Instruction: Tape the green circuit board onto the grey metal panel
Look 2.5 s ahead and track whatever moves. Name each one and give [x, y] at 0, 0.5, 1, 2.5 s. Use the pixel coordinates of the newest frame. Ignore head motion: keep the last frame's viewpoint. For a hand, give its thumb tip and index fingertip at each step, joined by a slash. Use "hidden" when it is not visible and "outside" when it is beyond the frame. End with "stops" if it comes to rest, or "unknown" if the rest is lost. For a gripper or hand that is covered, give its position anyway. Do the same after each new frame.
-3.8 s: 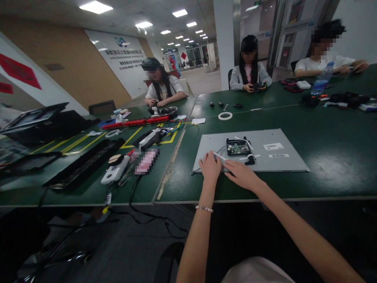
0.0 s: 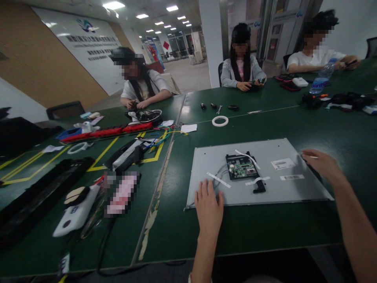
grey metal panel: [251, 171] [251, 171] [256, 171] [327, 145]
green circuit board in black bracket: [242, 167] [242, 167] [242, 167] [324, 139]
white tape strip: [219, 179] [219, 179] [219, 179] [292, 132]
white tape strip: [249, 156] [249, 156] [249, 156] [330, 132]
white tape strip: [257, 180] [257, 180] [257, 180] [340, 144]
left hand: [219, 193]/[213, 182] [221, 195]/[214, 182] [229, 201]/[217, 180] [220, 195]/[213, 180]
right hand: [304, 155]/[303, 154] [304, 160]/[310, 167] [252, 216]/[235, 202] [291, 145]/[293, 140]

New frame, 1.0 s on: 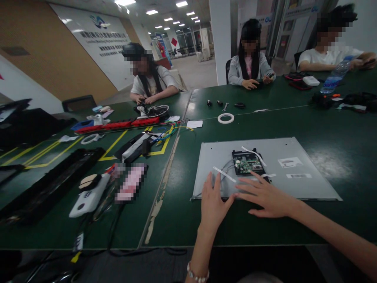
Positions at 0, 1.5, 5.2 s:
grey metal panel: [259, 167] [335, 145] [355, 147]
green circuit board in black bracket: [248, 163] [332, 140] hidden
white tape strip: [224, 174] [299, 131] [324, 124]
white tape strip: [254, 153] [339, 132] hidden
white tape strip: [265, 175] [349, 144] hidden
left hand: [231, 194]/[220, 174] [222, 188]/[217, 173] [227, 192]/[226, 177]
right hand: [253, 210]/[237, 196] [297, 144]/[300, 139] unknown

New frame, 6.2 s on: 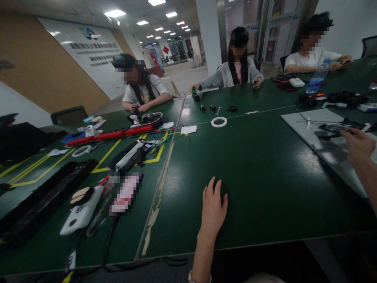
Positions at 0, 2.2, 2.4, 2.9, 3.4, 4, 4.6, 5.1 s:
green circuit board in black bracket: [336, 129] hidden [314, 139] [312, 143] stops
white tape strip: hidden hidden hidden hidden [260, 142] [219, 176] [219, 173] [225, 175]
white tape strip: hidden hidden hidden hidden [266, 165] [220, 186] stops
left hand: [224, 195]/[222, 181] [224, 195]/[223, 181] [224, 195]/[223, 181] [225, 195]/[223, 181] [235, 179]/[236, 166] [235, 168]/[237, 159] [233, 170]/[236, 162] [236, 170]/[237, 162]

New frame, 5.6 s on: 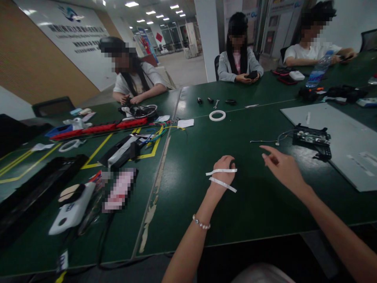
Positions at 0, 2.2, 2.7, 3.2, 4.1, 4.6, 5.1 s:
grey metal panel: [338, 140] [338, 140] [338, 140] [324, 141] [281, 155] [262, 161] [261, 163]
green circuit board in black bracket: [312, 138] [312, 138] [312, 138] [305, 145] [264, 164] [248, 181] [251, 182]
white tape strip: [308, 118] hidden hidden [364, 132] [296, 122] [271, 123] [327, 130]
white tape strip: [221, 171] [223, 173] [223, 172] [220, 170] [211, 167] [198, 165] [195, 165]
white tape strip: [223, 184] [224, 185] [223, 185] [222, 182] [215, 178] [204, 174] [201, 173]
left hand: [233, 165]/[235, 160] [234, 168]/[237, 164] [234, 168]/[237, 163] [231, 164]/[233, 158] [220, 158]/[219, 148] [208, 156]/[203, 148] [203, 156]/[196, 148]

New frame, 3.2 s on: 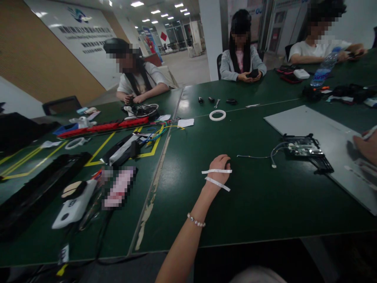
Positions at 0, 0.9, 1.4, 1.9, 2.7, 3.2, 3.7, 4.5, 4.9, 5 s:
grey metal panel: [324, 144] [277, 158] [258, 164] [256, 165] [251, 158] stops
green circuit board in black bracket: [305, 147] [261, 166] [245, 183] [246, 184] [248, 178] [250, 180] [249, 180] [244, 161] [245, 152] [243, 151]
white tape strip: [369, 134] [297, 122] [270, 124] [328, 131] [297, 125] [294, 121] [250, 146] [263, 138] [270, 134] [271, 134]
white tape strip: [217, 171] [208, 168] [196, 165] [192, 165] [193, 165] stops
white tape strip: [218, 183] [211, 179] [201, 174] stops
left hand: [228, 165]/[231, 159] [217, 158]/[216, 149] [206, 156]/[201, 148] [201, 156]/[194, 148] [202, 157]/[194, 148] [203, 157]/[194, 151] [205, 158]/[197, 151] stops
right hand: [350, 135]/[365, 135] [288, 136]/[289, 131] [261, 138]/[263, 131] [300, 143]/[312, 138] [281, 138]/[288, 132] [278, 138]/[284, 131] [250, 170]/[248, 158] [251, 151]/[258, 146] [255, 144]/[263, 140] [256, 143]/[263, 139]

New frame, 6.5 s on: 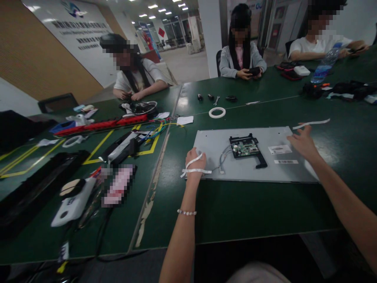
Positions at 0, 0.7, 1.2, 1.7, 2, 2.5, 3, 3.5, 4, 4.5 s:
grey metal panel: [247, 154] [245, 157] [242, 159] [242, 159] [242, 159] [242, 159] [242, 159] [243, 160] [240, 162] [241, 164]
green circuit board in black bracket: [245, 147] [242, 150] [240, 151] [241, 152] [240, 152] [240, 152] [240, 153] [240, 153] [238, 155] [239, 156]
white tape strip: [311, 123] [303, 123] [297, 122] [295, 124] [293, 125] [292, 125] [292, 124] [294, 124] [292, 124] [291, 125]
white tape strip: [192, 161] [187, 165] [187, 168] [209, 165] [215, 163] [214, 164] [188, 161] [187, 162] [189, 163] [211, 166]
white tape strip: [197, 171] [197, 173] [197, 176] [209, 178] [214, 175] [212, 175] [194, 169] [194, 170] [195, 172] [209, 177]
left hand: [202, 154]/[195, 148] [201, 160]/[189, 152] [201, 164]/[190, 158] [228, 162]/[220, 147] [236, 166]/[229, 146] [232, 165]/[231, 150] [200, 150]/[191, 142] [197, 153]/[191, 148] [202, 152]/[193, 144] [232, 169]/[230, 153]
right hand: [287, 137]/[298, 125] [283, 137]/[291, 126] [281, 138]/[286, 127] [281, 139]/[285, 127] [280, 139]/[283, 128] stops

